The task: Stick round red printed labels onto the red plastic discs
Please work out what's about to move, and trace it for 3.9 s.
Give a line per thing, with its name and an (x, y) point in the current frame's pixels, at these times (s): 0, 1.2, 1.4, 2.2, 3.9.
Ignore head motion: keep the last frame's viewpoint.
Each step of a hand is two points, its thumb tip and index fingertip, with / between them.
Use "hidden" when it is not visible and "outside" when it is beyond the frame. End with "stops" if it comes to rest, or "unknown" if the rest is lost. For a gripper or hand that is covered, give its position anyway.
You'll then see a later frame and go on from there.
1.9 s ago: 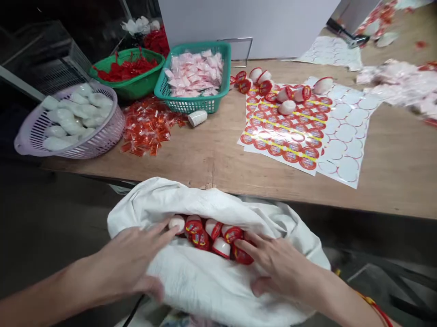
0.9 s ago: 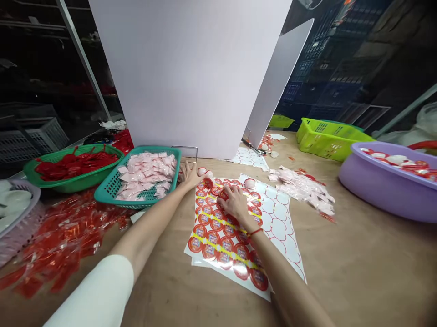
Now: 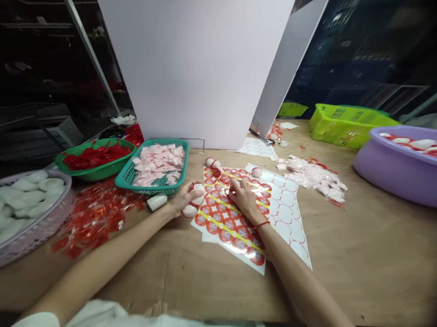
white woven sack: (130, 319) outside outside hidden outside
handful of red and white capsules: (195, 199) outside hidden hidden hidden
handful of red and white capsules: (235, 189) outside hidden hidden hidden

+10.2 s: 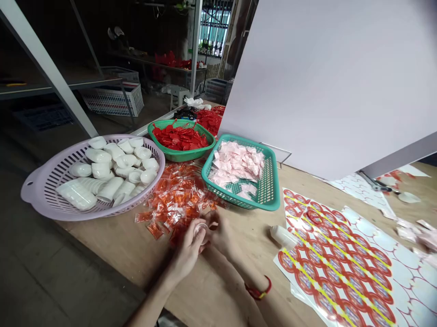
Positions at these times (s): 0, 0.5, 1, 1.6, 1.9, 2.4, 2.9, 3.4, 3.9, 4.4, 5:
stack of white plastic cups: (283, 238) (283, 238) (283, 238) (283, 238) (283, 238) (283, 238) (310, 246) (338, 230) stops
white plastic cup: (201, 231) (180, 225) (203, 223) (213, 231) (220, 225) (232, 227) (252, 232) (274, 237) (269, 236) (287, 242) (289, 243)
red labelled lid: (314, 217) (314, 217) (314, 217) (314, 217) (314, 217) (314, 217) (314, 217) (320, 210) (259, 231) (273, 231) (276, 232)
left hand: (206, 227)/(207, 225) (186, 221)/(187, 217) (201, 218)/(206, 221) (220, 228)/(215, 222) (223, 221)/(218, 218) (236, 224)/(227, 218) (252, 227)/(243, 221) (274, 235)/(262, 228) (266, 236)/(264, 228) (281, 240)/(273, 225) (283, 241)/(273, 230)
right hand: (204, 226)/(205, 221) (203, 199)/(196, 198) (210, 227)/(203, 234) (218, 229)/(212, 228) (222, 229)/(214, 227) (236, 248)/(229, 229) (289, 246)/(284, 224) (315, 208)/(315, 208) (268, 243)/(261, 231) (271, 243)/(271, 230) (278, 245)/(274, 231)

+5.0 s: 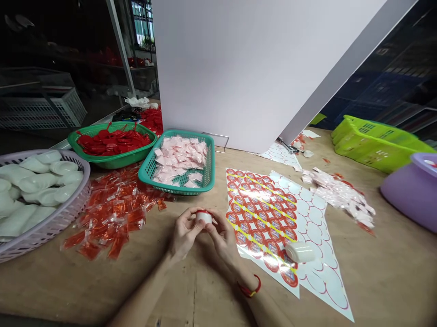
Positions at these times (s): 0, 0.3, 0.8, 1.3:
white plastic cup: (203, 219) (203, 219) (220, 191) (233, 172)
red labelled lid: (203, 213) (200, 212) (219, 188) (233, 169)
left hand: (207, 218)/(205, 211) (205, 222)/(197, 215) (233, 179)/(235, 176) (263, 222)/(262, 225)
right hand: (207, 223)/(205, 212) (250, 235)/(250, 216) (310, 299)/(309, 282) (282, 246)/(286, 228)

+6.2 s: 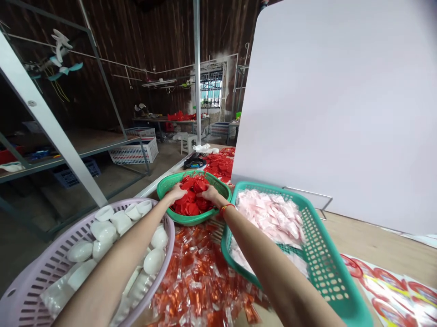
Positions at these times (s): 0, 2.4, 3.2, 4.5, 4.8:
green oval basket: (194, 198) outside hidden hidden hidden
pile of red plastic discs: (193, 197) outside outside outside outside
left hand: (188, 189)/(186, 187) outside outside unknown

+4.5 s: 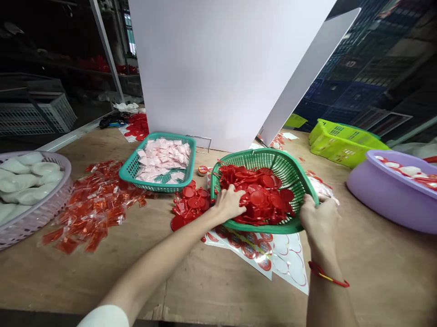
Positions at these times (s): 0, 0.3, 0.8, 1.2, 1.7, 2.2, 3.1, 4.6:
green oval basket: (264, 191) (262, 190) (280, 190) (273, 187) (261, 181) (241, 173) (239, 162) (321, 182)
pile of red plastic discs: (257, 194) (252, 194) (266, 195) (262, 193) (253, 190) (225, 187) (212, 194) (212, 194)
handful of red plastic discs: (189, 205) (189, 205) (196, 211) (194, 206) (189, 207) (179, 204) hidden hidden
left hand: (245, 208)/(243, 195) (213, 188)/(212, 184) (202, 221)/(205, 197) (197, 224)/(202, 207) (201, 238)/(209, 213) (202, 218)/(205, 205) (221, 243)/(230, 220) (217, 220)/(223, 211)
right hand: (306, 196)/(309, 196) (305, 193)/(307, 194) (327, 194)/(328, 198) (319, 188)/(325, 188) (300, 173)/(306, 171) (268, 157)/(268, 152) (263, 169)/(256, 164) (363, 210)/(384, 215)

